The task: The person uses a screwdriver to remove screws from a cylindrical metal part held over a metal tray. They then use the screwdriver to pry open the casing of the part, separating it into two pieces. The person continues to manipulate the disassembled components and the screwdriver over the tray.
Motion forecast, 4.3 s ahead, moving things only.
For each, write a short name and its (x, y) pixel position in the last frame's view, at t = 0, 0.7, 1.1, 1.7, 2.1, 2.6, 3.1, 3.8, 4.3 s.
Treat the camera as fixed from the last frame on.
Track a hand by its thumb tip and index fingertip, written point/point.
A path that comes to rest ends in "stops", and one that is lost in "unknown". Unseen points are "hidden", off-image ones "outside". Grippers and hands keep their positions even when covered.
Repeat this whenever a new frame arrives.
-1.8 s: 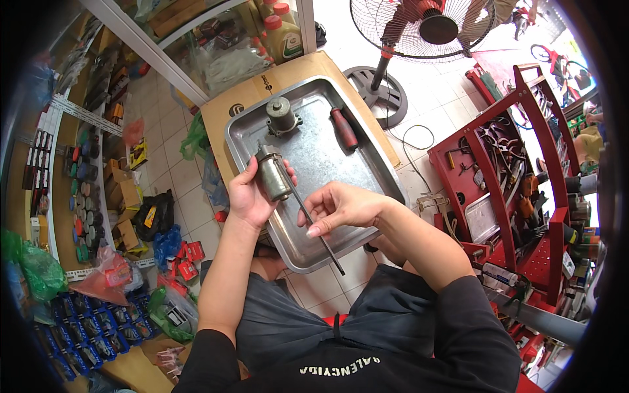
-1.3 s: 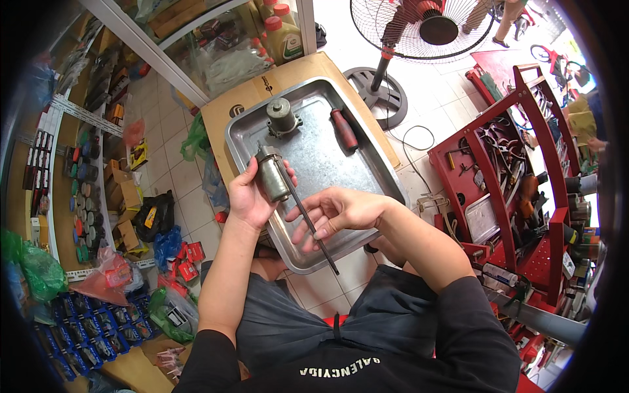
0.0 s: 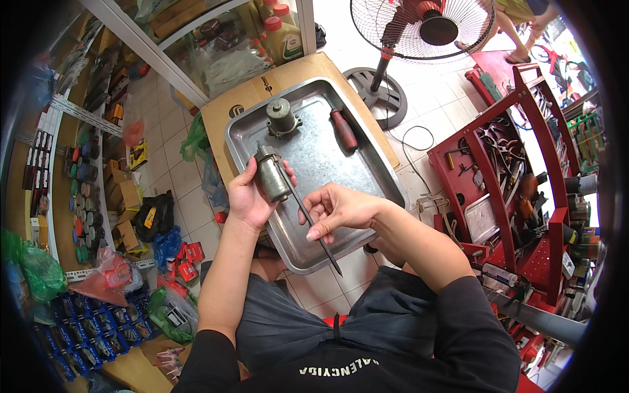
cylindrical metal starter motor: (273, 175) (269, 174) (297, 198) (274, 159) (278, 172) (283, 171) (283, 172) (275, 169) (270, 169)
long black screwdriver shaft: (313, 225) (335, 205) (352, 160) (330, 183) (322, 201) (315, 206) (315, 206) (307, 201) (303, 193)
left hand: (247, 157)/(276, 154) (245, 157)/(272, 154) (293, 175)/(308, 181) (234, 153)/(270, 139) (247, 158)/(282, 144) (255, 155)/(280, 149) (256, 156)/(281, 148) (259, 158)/(264, 145) (260, 159)/(252, 146)
right hand: (310, 235)/(300, 226) (338, 225)/(335, 214) (349, 170)/(358, 175) (330, 189)/(323, 195) (326, 208)/(316, 211) (323, 217)/(310, 213) (323, 216)/(310, 213) (317, 212)/(306, 210) (318, 208)/(307, 204)

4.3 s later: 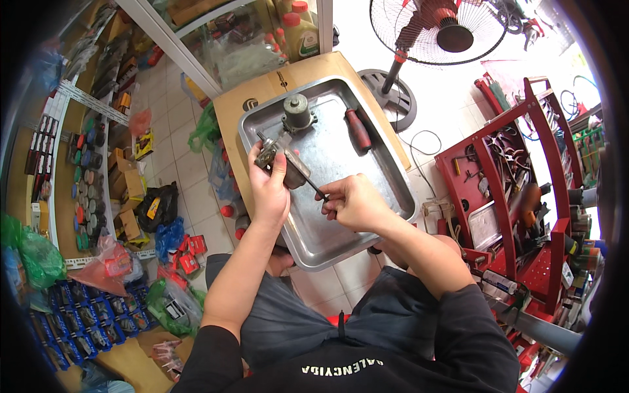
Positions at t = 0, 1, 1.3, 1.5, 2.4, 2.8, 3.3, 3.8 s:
cylindrical metal starter motor: (285, 164) (268, 160) (275, 162) (273, 163) (287, 168) (284, 169) (287, 165) (295, 171)
long black screwdriver shaft: (316, 190) (294, 188) (299, 190) (297, 188) (315, 202) (311, 196) (311, 186) (318, 209)
left hand: (276, 153)/(267, 140) (239, 144)/(259, 137) (243, 144)/(266, 137) (245, 145)/(263, 139) (261, 148)/(280, 146) (264, 150)/(267, 140) (268, 149)/(264, 138) (263, 151)/(283, 142)
right hand: (331, 205)/(320, 201) (308, 191)/(300, 207) (308, 190)/(308, 209) (302, 192)/(306, 213) (307, 185)/(311, 208) (301, 191)/(307, 209) (310, 189)/(312, 197) (307, 210)/(313, 219)

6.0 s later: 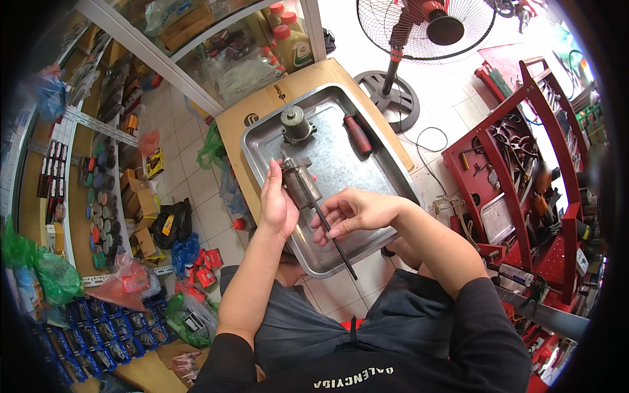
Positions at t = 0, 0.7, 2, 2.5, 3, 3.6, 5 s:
cylindrical metal starter motor: (300, 184) (300, 184) (299, 183) (299, 183) (296, 182) (308, 183) (314, 176)
long black screwdriver shaft: (325, 224) (327, 225) (329, 228) (329, 222) (334, 222) (345, 178) (341, 178)
left hand: (267, 163)/(293, 161) (267, 162)/(297, 161) (268, 162)/(294, 162) (263, 161)/(300, 161) (264, 162)/(288, 157) (293, 177)/(292, 158) (263, 164)/(304, 154)
right hand: (326, 237)/(315, 227) (329, 243)/(313, 227) (327, 236)/(311, 225) (326, 234)/(313, 226) (333, 233)/(326, 227) (319, 195)/(327, 189) (318, 199)/(332, 166)

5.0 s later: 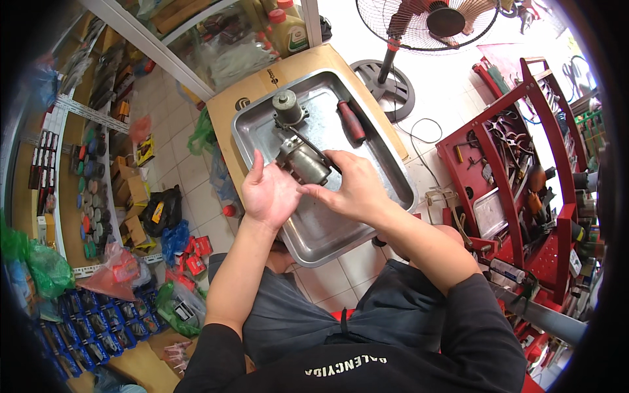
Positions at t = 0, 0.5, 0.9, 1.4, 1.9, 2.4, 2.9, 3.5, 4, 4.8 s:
cylindrical metal starter motor: (304, 162) (289, 179) (282, 172) (282, 172) (285, 173) (286, 172) (290, 175) (286, 174) (284, 173) (270, 162)
long black screwdriver shaft: (332, 165) (326, 180) (320, 179) (321, 181) (324, 171) (324, 173) (329, 193) (316, 207) (321, 208) (310, 177)
left hand: (251, 149)/(294, 139) (254, 147)/(280, 149) (255, 145)/(270, 144) (258, 147)/(267, 142) (263, 150)/(264, 152) (260, 148)/(265, 151) (264, 149)/(275, 145) (262, 155)/(272, 148) (285, 163)/(272, 143) (241, 145)/(250, 137)
right hand: (307, 186)/(323, 152) (310, 189)/(321, 188) (327, 185)/(323, 185) (327, 185)/(318, 186) (338, 184)/(329, 174) (325, 174)/(324, 173) (321, 185)/(317, 204) (305, 186)/(309, 218) (309, 191)/(306, 214) (315, 182)/(325, 191)

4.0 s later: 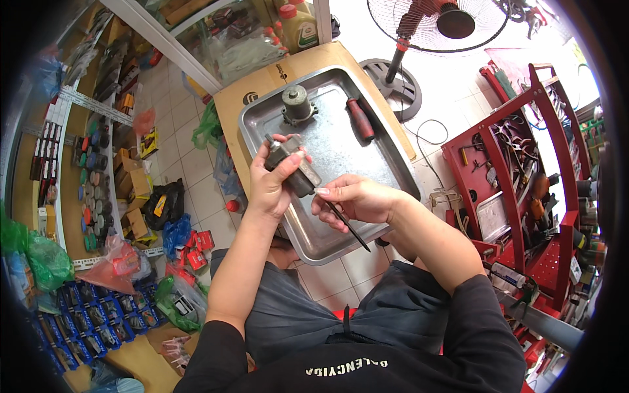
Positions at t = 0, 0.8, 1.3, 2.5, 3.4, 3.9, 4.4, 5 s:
cylindrical metal starter motor: (294, 169) (280, 157) (285, 160) (297, 168) (301, 172) (301, 171) stops
long black screwdriver shaft: (330, 205) (319, 174) (323, 182) (333, 202) (330, 216) (330, 211) stops
left hand: (295, 158)/(283, 138) (251, 138)/(260, 131) (255, 134)/(269, 130) (271, 139)/(285, 136) (277, 142)/(293, 142) (275, 140)/(291, 140) (272, 140)/(290, 141) (269, 139)/(287, 139)
right hand: (319, 187)/(315, 211) (324, 178)/(334, 188) (321, 182)/(322, 195) (312, 204)/(308, 208) (327, 214)/(314, 214) (322, 212)/(321, 213) (335, 222)/(307, 209) (334, 219)/(310, 209)

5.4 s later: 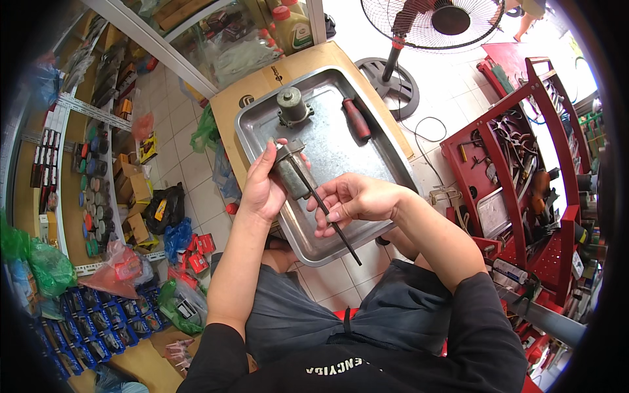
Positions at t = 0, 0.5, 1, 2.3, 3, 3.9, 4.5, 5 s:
cylindrical metal starter motor: (293, 171) (297, 173) (295, 173) (270, 162) stops
long black screwdriver shaft: (325, 211) (326, 225) (331, 212) (316, 182) stops
left hand: (266, 143)/(284, 143) (270, 146)/(288, 145) (269, 145)/(287, 145) (233, 140)/(255, 134) stops
right hand: (329, 219)/(310, 209) (316, 218)/(314, 221) (324, 214)/(299, 208) (329, 196)/(311, 195) (329, 196)/(311, 194) (328, 188)/(313, 193) (328, 177)/(319, 197) (328, 177)/(322, 199)

